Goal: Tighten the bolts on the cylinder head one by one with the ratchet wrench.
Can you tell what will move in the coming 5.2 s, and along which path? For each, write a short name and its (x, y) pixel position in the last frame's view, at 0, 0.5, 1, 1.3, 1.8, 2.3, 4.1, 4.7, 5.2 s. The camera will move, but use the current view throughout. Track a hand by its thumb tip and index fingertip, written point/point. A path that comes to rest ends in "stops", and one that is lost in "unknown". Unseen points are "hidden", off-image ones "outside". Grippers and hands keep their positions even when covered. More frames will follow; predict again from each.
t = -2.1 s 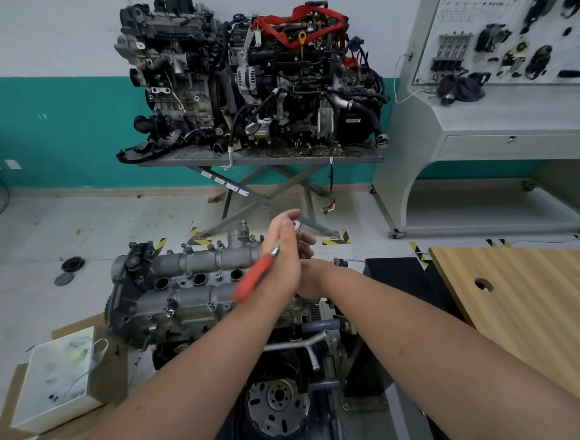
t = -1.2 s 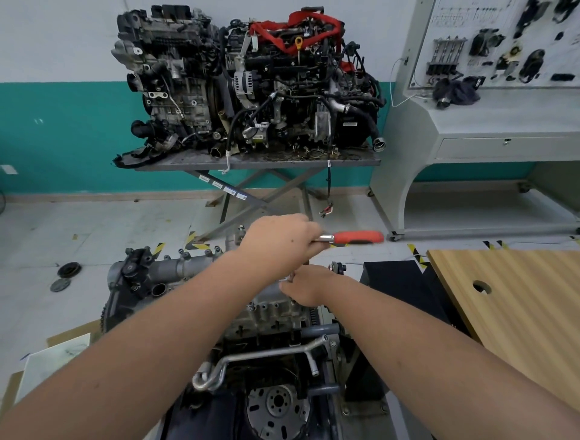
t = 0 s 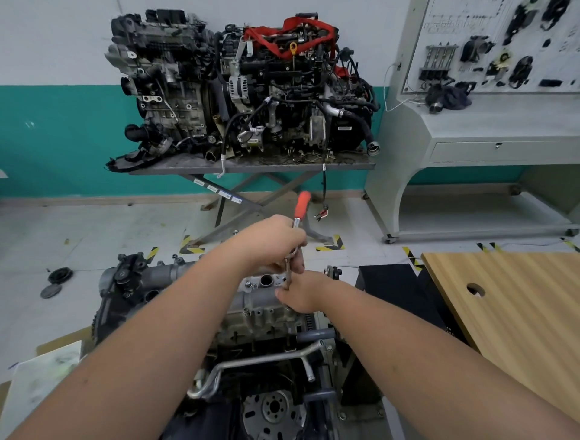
red-handled ratchet wrench: (296, 223) (315, 259) (263, 254) (274, 222) (325, 243) (284, 264) (258, 248) (302, 225) (315, 263)
left hand: (299, 237)/(301, 247) (321, 245)/(290, 255) (280, 222)/(304, 224) (286, 215)/(293, 231) (322, 241)/(302, 245) (300, 236)/(312, 231) (278, 222)/(309, 231) (304, 236)/(311, 248) (323, 257)/(291, 257)
right hand: (277, 288)/(287, 293) (284, 282)/(281, 281) (286, 288)/(291, 292) (279, 284)/(283, 290) (279, 286)/(289, 297) (289, 284)/(291, 286) (285, 288)/(290, 292) (281, 291)/(284, 287) (289, 269)/(286, 273)

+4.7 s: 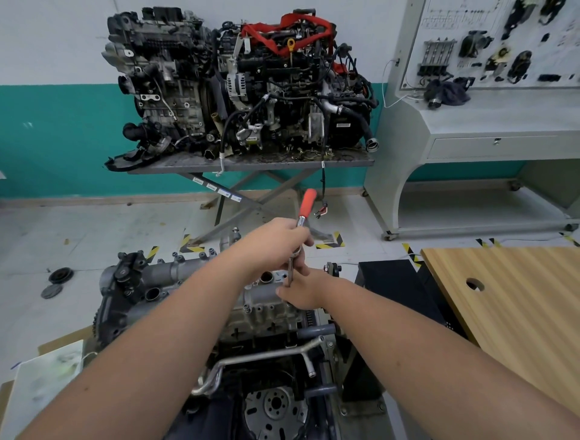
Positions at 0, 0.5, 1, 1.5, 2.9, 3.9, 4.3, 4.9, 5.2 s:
red-handled ratchet wrench: (301, 221) (314, 259) (266, 256) (285, 219) (226, 214) (220, 218) (233, 215) (247, 270) (201, 234)
left hand: (303, 232)/(310, 244) (322, 252)/(291, 252) (280, 221)/(303, 223) (297, 227)/(300, 235) (241, 209)/(243, 228) (227, 232)/(236, 220) (243, 227)/(244, 221) (262, 251)/(254, 249) (216, 217)/(246, 229)
right hand: (281, 286)/(284, 283) (289, 265)/(285, 269) (284, 287)/(287, 286) (280, 286)/(288, 293) (230, 287)/(248, 301) (231, 288)/(244, 301) (233, 291)/(244, 305) (240, 292)/(231, 303) (246, 267)/(241, 279)

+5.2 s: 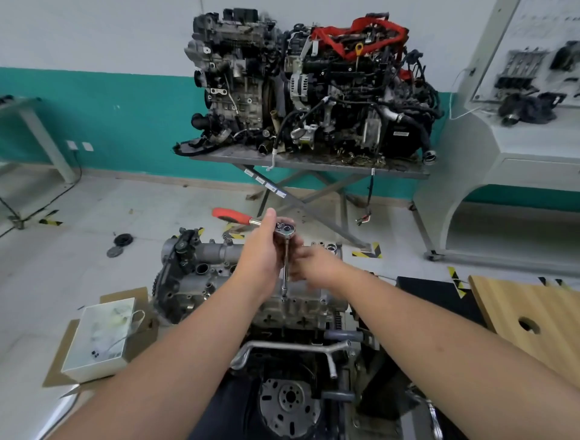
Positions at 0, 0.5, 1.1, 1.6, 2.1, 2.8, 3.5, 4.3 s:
red-handled ratchet wrench: (256, 222) (310, 218) (291, 254) (272, 213) (278, 255) (323, 237) (262, 240) (269, 243)
left hand: (272, 209)/(297, 224) (284, 238)/(288, 252) (287, 295)/(295, 286) (288, 299)/(290, 299) (284, 297)/(289, 286) (287, 298)/(290, 297) stops
right hand: (290, 260)/(285, 269) (276, 219)/(280, 221) (266, 222)/(268, 220) (263, 216)/(257, 228) (274, 235)/(259, 221) (278, 215)/(284, 221) (250, 229)/(261, 225) (274, 235)/(269, 227)

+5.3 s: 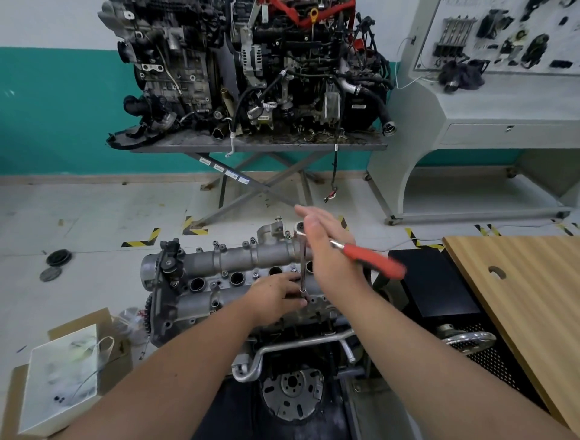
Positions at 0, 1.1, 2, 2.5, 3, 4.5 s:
red-handled ratchet wrench: (337, 246) (341, 239) (280, 224) (306, 266) (296, 259) (301, 259)
right hand: (306, 218)/(291, 209) (304, 217)/(295, 220) (284, 226)/(292, 243) (291, 230)/(283, 224) (300, 257)/(285, 231) (300, 258)/(282, 222)

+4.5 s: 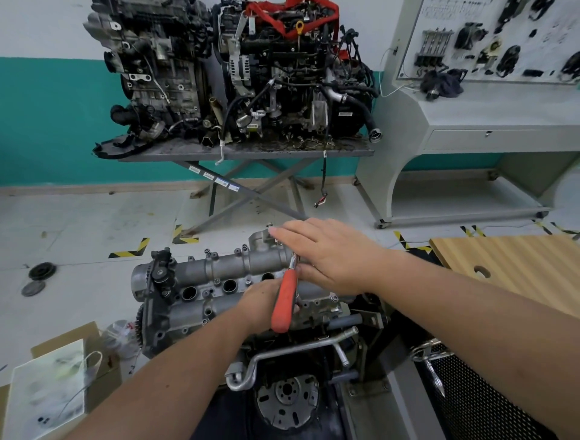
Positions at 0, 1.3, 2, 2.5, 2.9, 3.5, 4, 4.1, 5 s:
red-handled ratchet wrench: (293, 264) (278, 258) (320, 259) (284, 260) (271, 237) (319, 258) (278, 255) (272, 251) (297, 267)
left hand: (297, 307)/(295, 297) (297, 305)/(292, 302) (299, 307)/(297, 299) (296, 305)/(289, 304) (297, 310)/(294, 309) (297, 309)/(295, 307) (294, 310)/(290, 306) (295, 311)/(293, 306) (294, 309)/(299, 300)
right hand: (292, 264)/(274, 228) (281, 257)/(273, 226) (297, 229)/(286, 220) (287, 258)/(276, 232) (280, 235)/(282, 239) (294, 230)/(285, 216) (280, 255)/(273, 229) (277, 247)/(272, 231) (285, 242)/(278, 236)

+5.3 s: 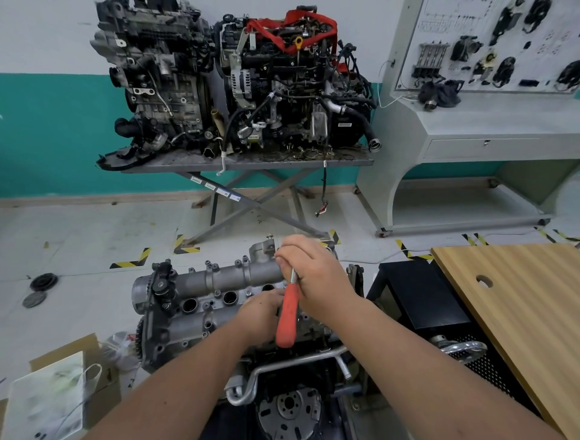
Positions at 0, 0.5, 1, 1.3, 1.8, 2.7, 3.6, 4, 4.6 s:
red-handled ratchet wrench: (294, 278) (268, 261) (272, 234) (332, 251) (293, 284) (336, 248) (320, 279) (333, 268) (298, 238)
left hand: (300, 315)/(289, 298) (297, 322)/(294, 322) (296, 320)/(295, 316) (296, 322)/(296, 316) (294, 311)/(295, 304) (295, 322)/(294, 317) stops
right hand: (283, 258)/(278, 254) (266, 243)/(281, 261) (274, 249)/(273, 259) (301, 234)/(296, 243) (291, 262)/(279, 251) (302, 232)/(312, 238) (283, 266)/(279, 238) (296, 254)/(287, 250) (298, 249)/(290, 253)

